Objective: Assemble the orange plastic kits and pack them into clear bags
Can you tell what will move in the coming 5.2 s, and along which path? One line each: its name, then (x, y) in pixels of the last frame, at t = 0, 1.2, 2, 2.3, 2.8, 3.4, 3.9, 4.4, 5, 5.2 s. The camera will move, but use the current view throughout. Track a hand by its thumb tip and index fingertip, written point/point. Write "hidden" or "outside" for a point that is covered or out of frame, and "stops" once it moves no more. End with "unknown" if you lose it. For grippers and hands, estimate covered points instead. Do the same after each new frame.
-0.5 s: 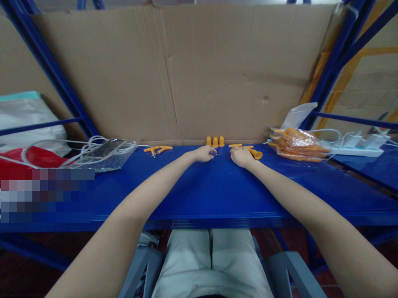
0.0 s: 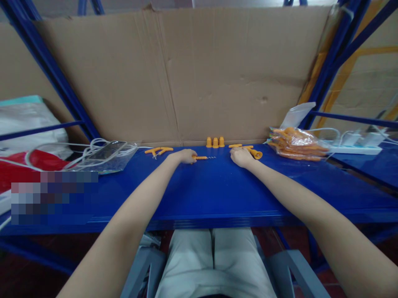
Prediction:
orange plastic cap: (221, 142) (223, 142) (226, 150) (226, 151) (224, 153) (224, 151) (224, 152) (220, 153) stops
left hand: (194, 161)/(197, 158) (196, 161)/(196, 160) (197, 160)/(197, 160) (196, 159)/(195, 158) (199, 159)/(197, 154) (199, 159)/(198, 155) (200, 159)/(199, 155) stops
right hand: (231, 153)/(232, 154) (225, 148)/(220, 145) (234, 158)/(223, 153) (230, 158)/(223, 155) (229, 155)/(224, 150) (229, 153)/(224, 150) (232, 153)/(224, 151) (219, 156)/(217, 150) (217, 152)/(220, 155) (218, 154)/(221, 153)

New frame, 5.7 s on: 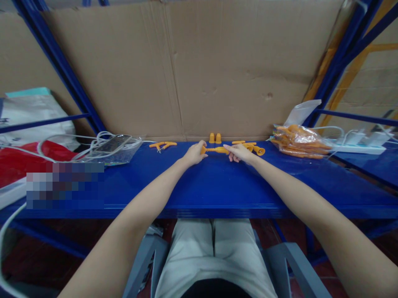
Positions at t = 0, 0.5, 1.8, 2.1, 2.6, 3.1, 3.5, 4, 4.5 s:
orange T-handle corkscrew: (208, 150) (209, 150) (209, 149) (208, 149) (208, 149) (215, 144) (224, 146) (231, 145) (232, 146)
orange plastic cap: (222, 150) (222, 150) (222, 150) (221, 148) (220, 149) (229, 144) (232, 150) (235, 149) (236, 150)
left hand: (205, 156)/(206, 147) (206, 156)/(206, 147) (205, 156)/(206, 147) (205, 155)/(205, 147) (204, 155)/(205, 147) (204, 154)/(205, 140) (203, 154)/(205, 146) (203, 155)/(205, 151) (197, 151)/(197, 148)
right hand: (222, 145)/(227, 155) (223, 144)/(228, 154) (224, 142)/(226, 155) (222, 149)/(221, 143) (222, 151)/(221, 145) (226, 146)/(228, 142) (227, 149)/(236, 154) (232, 149)/(238, 150) (232, 148)/(241, 148)

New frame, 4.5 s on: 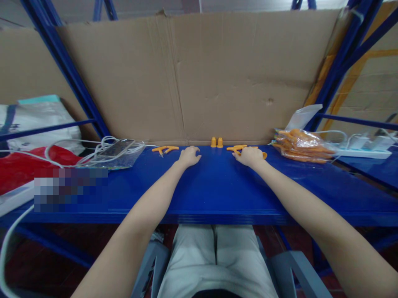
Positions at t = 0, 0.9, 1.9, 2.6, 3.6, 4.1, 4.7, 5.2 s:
orange T-handle corkscrew: (170, 149) (170, 149) (179, 149) (186, 153) (195, 155) stops
orange plastic cap: (220, 142) (220, 142) (220, 142) (220, 142) (220, 142) (220, 142) (221, 134) (214, 147)
left hand: (199, 156)/(199, 152) (174, 155)/(170, 152) (192, 155)/(190, 155) (180, 157)/(186, 149) (191, 155)/(194, 155) stops
right hand: (233, 152)/(243, 152) (222, 162)/(219, 159) (222, 162)/(219, 160) (222, 162)/(219, 161) (225, 148)/(222, 146) (221, 148)/(217, 142) (219, 139)/(218, 136) (218, 148)/(214, 146)

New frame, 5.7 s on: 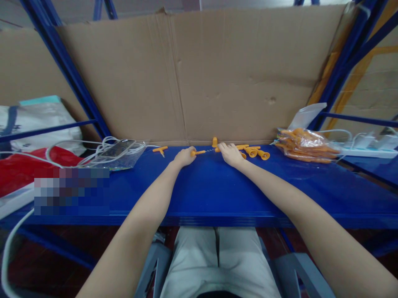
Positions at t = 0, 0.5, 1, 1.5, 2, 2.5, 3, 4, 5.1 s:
right hand: (222, 149)/(217, 147) (223, 151)/(218, 147) (219, 153)/(215, 149) (218, 153)/(213, 148) (217, 152)/(216, 144) (217, 149)/(217, 148) (216, 150)/(218, 152) (217, 141)/(219, 154) (216, 142)/(219, 152)

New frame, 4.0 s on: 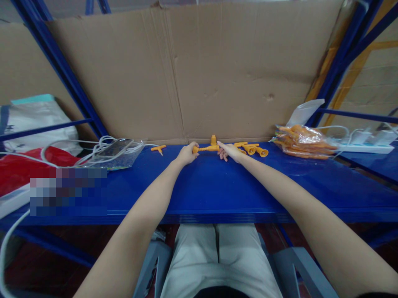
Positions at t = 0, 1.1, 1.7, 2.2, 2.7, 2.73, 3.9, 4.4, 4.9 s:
right hand: (216, 139)/(218, 152) (214, 140)/(218, 150) (215, 142)/(216, 152) (215, 144)/(217, 149) (215, 139)/(218, 153) (215, 139)/(219, 153) (216, 139)/(220, 153) (214, 145)/(215, 146) (214, 155)/(212, 145)

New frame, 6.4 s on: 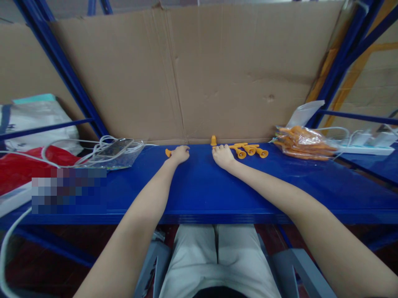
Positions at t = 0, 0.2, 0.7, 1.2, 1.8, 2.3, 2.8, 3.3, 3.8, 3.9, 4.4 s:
orange T-handle corkscrew: (169, 153) (175, 153) (190, 154) (195, 155) (197, 155) (198, 155) (196, 154) (198, 156) (202, 148) (205, 147) (208, 148)
orange plastic cap: (214, 141) (214, 141) (214, 141) (214, 141) (213, 140) (213, 136) (218, 144) (231, 146) stops
left hand: (185, 151)/(189, 149) (178, 153)/(178, 147) (186, 154)/(188, 154) (191, 155)/(192, 155) (194, 155)/(195, 156) (193, 156)/(195, 156) (193, 156)/(192, 155) (192, 158)/(193, 156) (196, 151)/(199, 147) (198, 150)/(201, 146) (203, 151)/(206, 146)
right hand: (216, 152)/(214, 152) (216, 152)/(215, 152) (216, 152)/(215, 152) (215, 152)/(216, 152) (209, 145)/(209, 138) (208, 140)/(210, 133) (214, 150)/(212, 143) (227, 148)/(225, 142) (233, 148)/(232, 140) (233, 148)/(230, 139) (234, 151)/(227, 146)

